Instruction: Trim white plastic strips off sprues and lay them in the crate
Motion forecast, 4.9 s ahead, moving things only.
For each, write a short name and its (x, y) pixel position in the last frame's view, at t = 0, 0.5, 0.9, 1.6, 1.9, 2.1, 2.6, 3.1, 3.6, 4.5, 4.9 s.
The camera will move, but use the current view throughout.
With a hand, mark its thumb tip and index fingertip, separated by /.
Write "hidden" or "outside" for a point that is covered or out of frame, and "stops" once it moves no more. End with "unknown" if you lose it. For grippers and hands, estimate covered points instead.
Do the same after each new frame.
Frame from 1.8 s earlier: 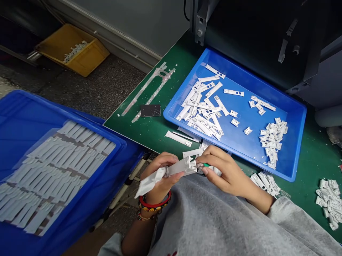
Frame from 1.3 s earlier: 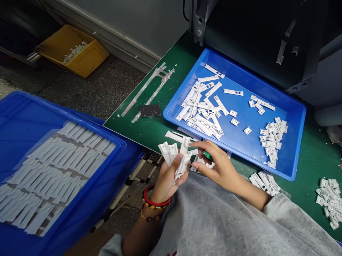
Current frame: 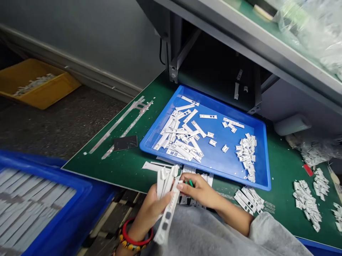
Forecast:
green craft knife: (191, 183) (207, 185) (214, 181) (227, 175) (232, 172) (210, 181) (202, 184) (197, 184) (191, 189) hidden hidden
small bunch of white plastic strips: (165, 183) (181, 180) (181, 175) (188, 177) (180, 182) (163, 192) (157, 200) (150, 212) (143, 223) (143, 225) (145, 225)
white plastic strip with dark holes: (169, 212) (186, 206) (260, 186) hidden hidden hidden hidden hidden hidden hidden hidden
left hand: (176, 192)/(174, 185) (193, 187)/(187, 190) (194, 173)/(192, 171) (192, 175)/(193, 185) (189, 186)/(185, 186) (180, 191)/(180, 190) (175, 199)/(177, 190) (171, 206)/(175, 196) (164, 205)/(167, 199) stops
right hand: (176, 186)/(182, 193) (194, 188)/(197, 191) (273, 188)/(271, 193) (284, 193)/(286, 195) (228, 175)/(226, 175) (204, 185)/(201, 183) (200, 189)/(190, 191) (190, 193)/(183, 189) (187, 195)/(188, 200) (177, 198)/(187, 201) (178, 198)/(183, 200)

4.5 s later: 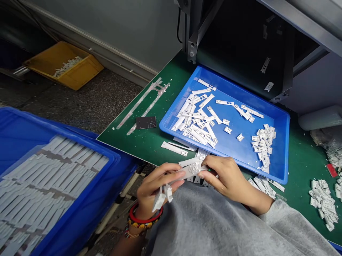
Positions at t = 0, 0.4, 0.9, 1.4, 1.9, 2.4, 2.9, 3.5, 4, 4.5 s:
green craft knife: hidden hidden hidden hidden hidden (210, 165) (202, 162) (207, 160) (211, 158) (210, 156)
small bunch of white plastic strips: (166, 192) (167, 192) (173, 186) (167, 174) (169, 176) (178, 164) (179, 165) (180, 167) (187, 167) (191, 162)
white plastic strip: hidden hidden hidden hidden hidden hidden hidden hidden (187, 165) (193, 157)
left hand: (183, 178)/(186, 174) (183, 179)/(186, 174) (182, 172)/(185, 169) (177, 175)/(184, 175) (180, 178)/(186, 181) (175, 163)/(183, 158) unknown
right hand: (197, 173)/(205, 178) (198, 173)/(201, 176) (198, 174)/(203, 182) (196, 168)/(196, 170) (197, 170)/(200, 177) (204, 171)/(211, 176) (201, 167)/(197, 167) (204, 170)/(194, 167) (202, 161)/(195, 156) (201, 159)/(195, 158)

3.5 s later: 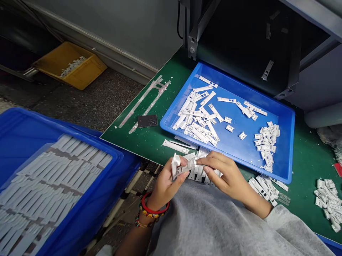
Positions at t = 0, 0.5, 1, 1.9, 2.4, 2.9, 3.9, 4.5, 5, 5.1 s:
green craft knife: (208, 159) (212, 157) (210, 155) hidden hidden hidden (216, 174) (213, 171) (211, 176) (210, 176)
small bunch of white plastic strips: (181, 166) (188, 165) (192, 160) (190, 151) (195, 161) (189, 162) hidden hidden hidden hidden
white plastic strip with dark holes: hidden hidden hidden (235, 169) (264, 183) (261, 182) hidden hidden hidden hidden
white plastic strip: hidden (187, 164) (193, 156) (188, 148) (203, 157) (201, 158) (191, 172) stops
left hand: (187, 170)/(184, 167) (195, 170)/(192, 168) (204, 165)/(202, 158) (193, 152)/(194, 154) (204, 154)/(208, 162) (201, 156)/(206, 162) (192, 176)/(201, 166) (191, 178)/(198, 171) stops
right hand: (204, 169)/(194, 166) (202, 160)/(196, 155) (201, 158)/(196, 157) (252, 167)/(249, 165) (269, 187)/(272, 186) (271, 187)/(271, 187) (219, 185)/(210, 182) (217, 177)/(207, 176) (206, 183)/(203, 182) (201, 182)/(204, 183)

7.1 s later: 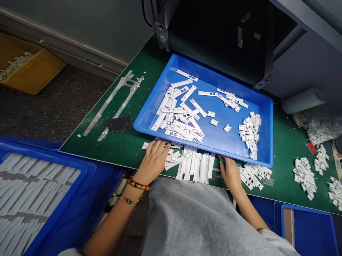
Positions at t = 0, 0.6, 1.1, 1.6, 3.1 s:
green craft knife: (221, 159) (223, 171) stops
large bundle of white plastic strips: (196, 166) (196, 166) (191, 165) (186, 162) (192, 171)
left hand: (163, 155)/(172, 144) (161, 150)/(166, 148) (174, 156)/(165, 154) (190, 166)/(178, 157) (190, 167)/(190, 162)
right hand: (222, 161)/(220, 157) (213, 171)/(215, 164) (207, 167)/(209, 157) (190, 171)/(190, 154) (184, 186)/(190, 159)

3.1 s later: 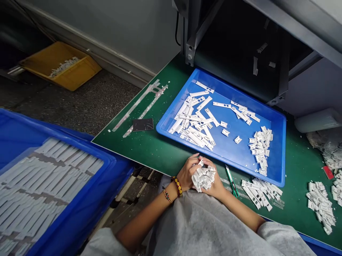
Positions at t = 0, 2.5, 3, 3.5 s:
large bundle of white plastic strips: (203, 177) outside outside outside
left hand: (201, 173)/(202, 168) (198, 208)/(191, 191) outside/(143, 245) outside

